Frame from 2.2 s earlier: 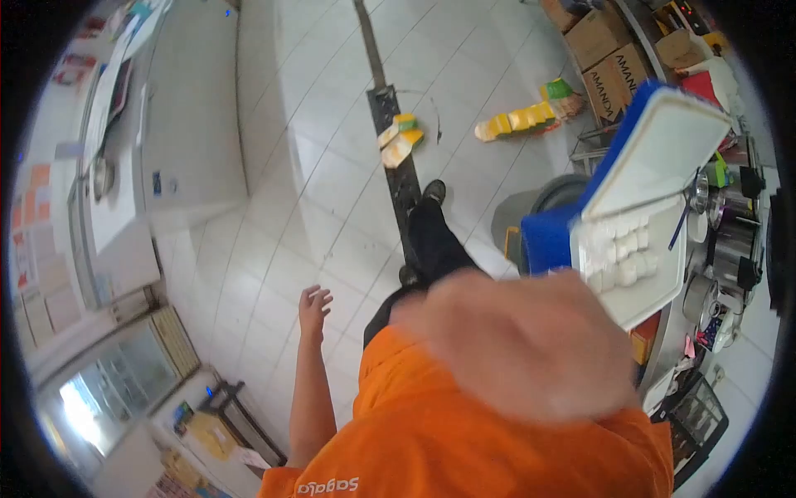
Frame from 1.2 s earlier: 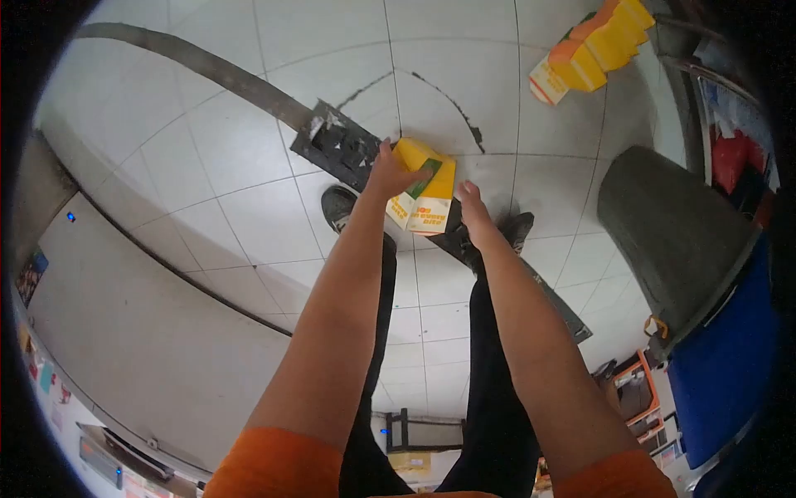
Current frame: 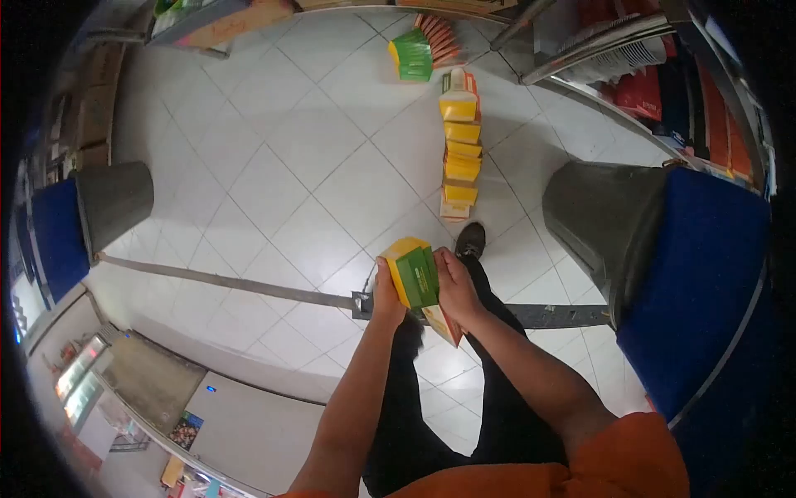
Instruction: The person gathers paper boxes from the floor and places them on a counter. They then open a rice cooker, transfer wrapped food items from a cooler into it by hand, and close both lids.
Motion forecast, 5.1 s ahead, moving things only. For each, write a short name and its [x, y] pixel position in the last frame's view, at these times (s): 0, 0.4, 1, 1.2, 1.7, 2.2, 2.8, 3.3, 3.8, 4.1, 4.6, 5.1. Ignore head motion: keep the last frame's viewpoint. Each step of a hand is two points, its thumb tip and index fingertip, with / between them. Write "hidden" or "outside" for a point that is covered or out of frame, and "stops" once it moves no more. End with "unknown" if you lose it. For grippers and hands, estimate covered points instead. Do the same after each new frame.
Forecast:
stack of yellow, green and orange paper boxes: [417, 281] [437, 234] [457, 213] [456, 228] [451, 227] [440, 223] [394, 237] [378, 234] [392, 231] [398, 206] [400, 211] [400, 248]
long stack of yellow paper boxes: [460, 143] [461, 144] [477, 169] [474, 169] [510, 176] [501, 232] hidden hidden hidden hidden hidden hidden
fanned stack of green and orange paper boxes: [420, 51] [420, 51] [420, 51] [420, 51] [420, 51] [420, 51] [420, 51] [415, 53] [432, 94] [413, 164] hidden hidden
pair of open paper boxes: hidden hidden hidden hidden hidden hidden hidden hidden [420, 157] [385, 133] stops
left hand: [375, 255]/[405, 248] [405, 201]/[431, 205] [431, 189]/[446, 185] [439, 199]/[446, 196] [431, 181]/[453, 185] [431, 195]/[443, 153] [317, 185]/[373, 177] [307, 189]/[341, 173] [316, 203]/[349, 183] [329, 182]/[365, 179] [334, 188]/[373, 177] [320, 198]/[359, 183]
right hand: [435, 258]/[430, 264] [450, 110]/[454, 84] [463, 169]/[463, 168] [462, 183]/[459, 169] [490, 189]/[500, 173] [474, 177]/[471, 165] [383, 123]/[387, 137] [413, 69]/[377, 39] [396, 99]/[397, 84] [384, 163]/[385, 142] [376, 195]/[370, 173] [360, 125]/[367, 124]

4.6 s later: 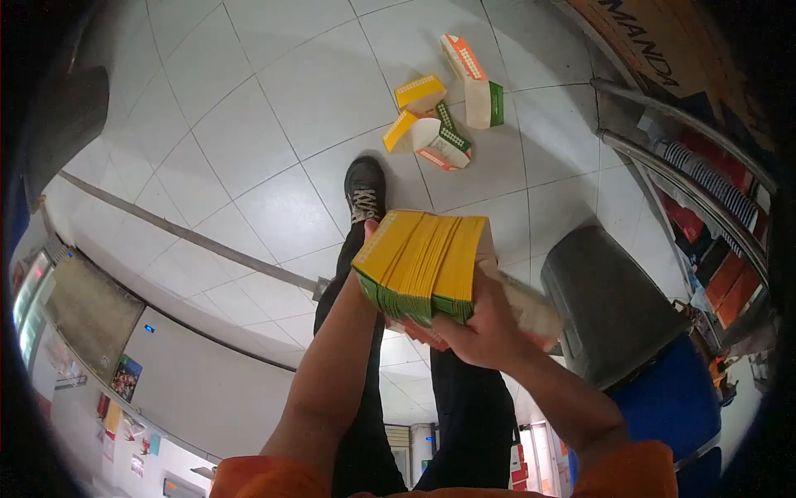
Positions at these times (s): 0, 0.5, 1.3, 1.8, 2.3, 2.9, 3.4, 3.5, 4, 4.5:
stack of yellow, green and orange paper boxes: [429, 274] [414, 338] [410, 302] [441, 251] [402, 250] [376, 252] [378, 250] [379, 253] [386, 293] hidden
single open paper box: [475, 85] [475, 85] [475, 85] [475, 85] [475, 85] [475, 85] [475, 85] [475, 85] [599, 398] hidden
pair of open paper boxes: [428, 123] [428, 123] [428, 123] [428, 123] [428, 123] [420, 123] [434, 102] [441, 92] [546, 241] hidden
left hand: [352, 218]/[410, 217] [339, 260]/[410, 270] [352, 240]/[401, 233] [410, 248]/[395, 193] [368, 230]/[366, 202] [333, 233]/[353, 211] [329, 229]/[354, 218] [332, 226]/[358, 216] [331, 262]/[361, 220] unknown
right hand: [436, 315]/[436, 272] [448, 181]/[456, 178] [457, 287]/[471, 270] [480, 210]/[493, 206] [423, 195]/[438, 180] [438, 110]/[434, 96] [471, 105]/[493, 106] [481, 107]/[498, 114] [630, 252]/[615, 214] unknown

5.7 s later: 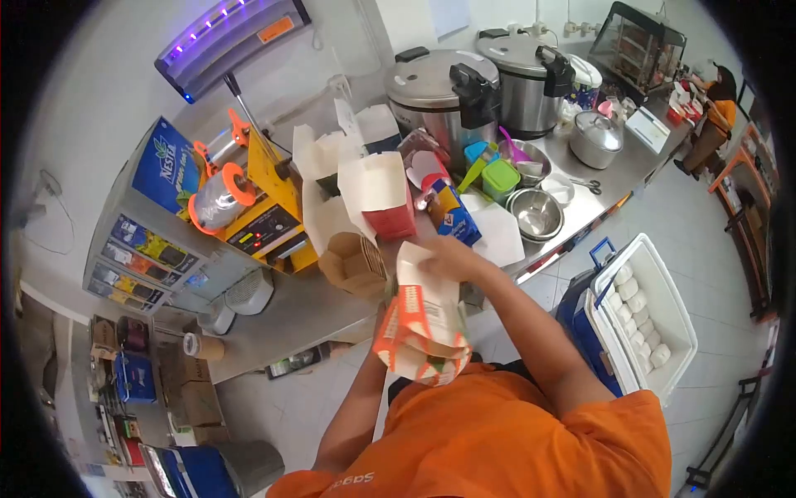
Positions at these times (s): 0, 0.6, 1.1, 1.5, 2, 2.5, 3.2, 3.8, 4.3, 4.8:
stack of yellow, green and orange paper boxes: [423, 317] [442, 286] [440, 288] [436, 300] [422, 263] [430, 226] [427, 222] [431, 228] [414, 251] [400, 244]
left hand: [409, 308]/[413, 296] [416, 275]/[396, 261] [406, 265]/[427, 265] [409, 270]/[420, 270] [424, 281]/[375, 252] [443, 255]/[419, 218] [435, 250]/[416, 212] [428, 246]/[427, 198] [432, 282]/[452, 241] [390, 278]/[418, 268]
right hand: [423, 267]/[419, 254] [441, 254]/[442, 238] [419, 245]/[416, 233] [424, 253]/[420, 237] [435, 249]/[439, 244] [473, 219]/[453, 220] [487, 304]/[489, 298] [527, 476]/[534, 470] [523, 486]/[529, 481] [517, 491]/[522, 487]

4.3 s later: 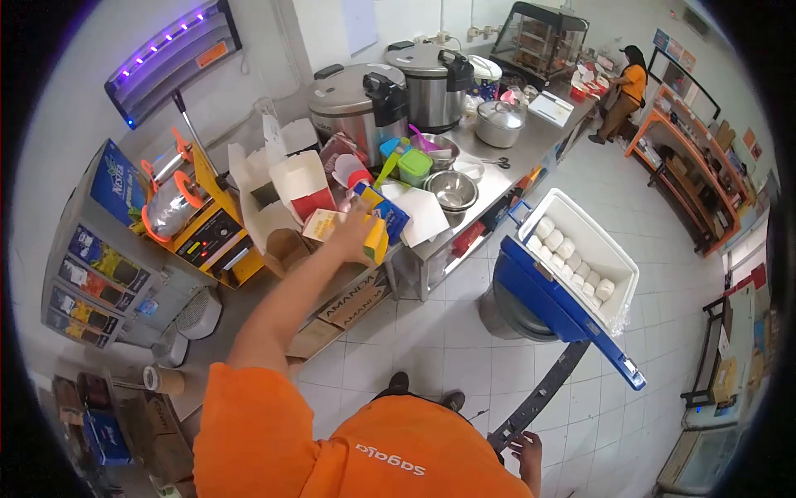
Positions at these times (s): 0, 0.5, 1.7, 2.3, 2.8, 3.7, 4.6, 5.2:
stack of yellow, green and orange paper boxes: [348, 235] [334, 233] [339, 256] stops
left hand: [370, 258]/[381, 217] [331, 263]/[355, 248] [693, 462]/[702, 446] [628, 384]/[629, 383] [653, 389]/[650, 389] [629, 325]/[625, 326] [624, 253]/[622, 250] [617, 242]/[618, 246]
right hand: [519, 437]/[522, 433] [515, 445]/[518, 440] [565, 481]/[564, 476] [633, 456]/[635, 451] outside [682, 430]/[679, 431] [672, 279]/[669, 283] [640, 200]/[638, 203]

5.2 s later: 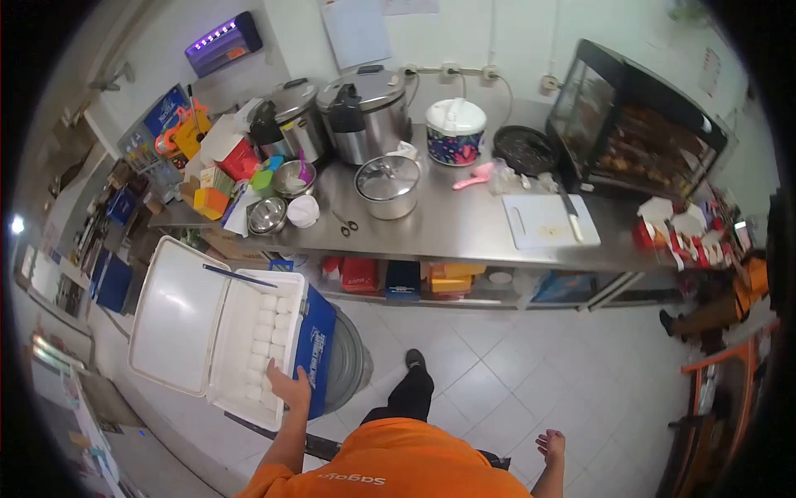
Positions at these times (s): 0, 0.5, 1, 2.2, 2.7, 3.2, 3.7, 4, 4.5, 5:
large rice cooker lid: [362, 92] [362, 92] [362, 92] [360, 49] [370, 44] stops
white wrapped food portion: hidden hidden hidden hidden hidden hidden hidden [275, 300] [295, 342] [280, 364]
white wrapped food portion: hidden hidden hidden hidden hidden hidden hidden [281, 286] [297, 323] [297, 327]
left hand: [301, 369]/[274, 358] [360, 193]/[343, 183] [369, 163]/[363, 183] [348, 4]/outside outside [342, 81]/[347, 73] [295, 202]/[294, 203] [264, 317]/[261, 320] [293, 332]/[280, 332] [279, 361]/[272, 365]
right hand: [548, 431]/[546, 431] [509, 313]/[509, 313] [474, 212]/[472, 213] [462, 245]/[463, 251] [466, 251]/[465, 261] [464, 259]/[463, 267] [421, 222]/[423, 220] [364, 229]/[364, 228] [291, 312]/[286, 311] [288, 330]/[290, 322]

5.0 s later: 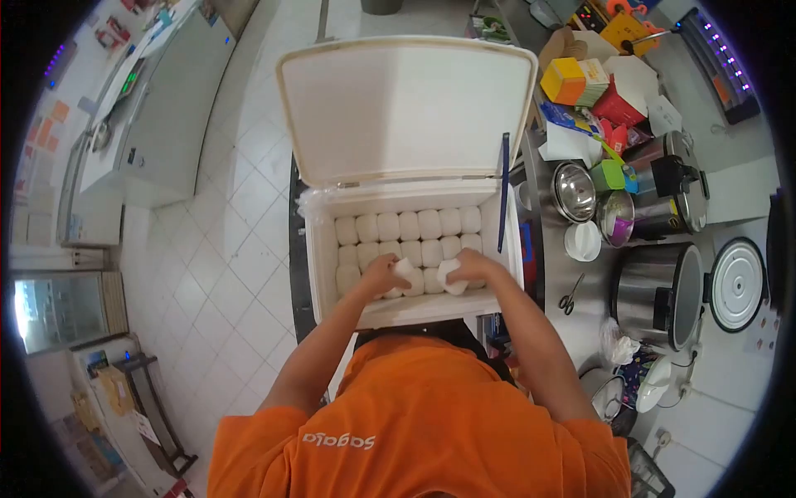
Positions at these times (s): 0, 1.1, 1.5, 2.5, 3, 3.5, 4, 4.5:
white wrapped food portion: [402, 274] [572, 284] [647, 302] [659, 267] hidden hidden hidden hidden
white wrapped food portion: [453, 276] [593, 319] [661, 331] [668, 274] hidden hidden hidden hidden
white wrapped food portion: hidden hidden hidden hidden hidden hidden [419, 260] [386, 279]
left hand: [408, 287]/[396, 266] [566, 300]/[569, 278] [661, 312]/[661, 289] [476, 304]/[471, 291] [444, 276]/[436, 274] [447, 266]/[439, 241] [425, 271]/[411, 259] [391, 280]/[382, 271]
right hand: [449, 283]/[457, 267] [598, 343]/[604, 309] [674, 346]/[673, 313] [677, 271]/[673, 269] [664, 297]/[664, 292] [640, 252]/[637, 245] [447, 255]/[440, 244] [427, 298]/[436, 273]

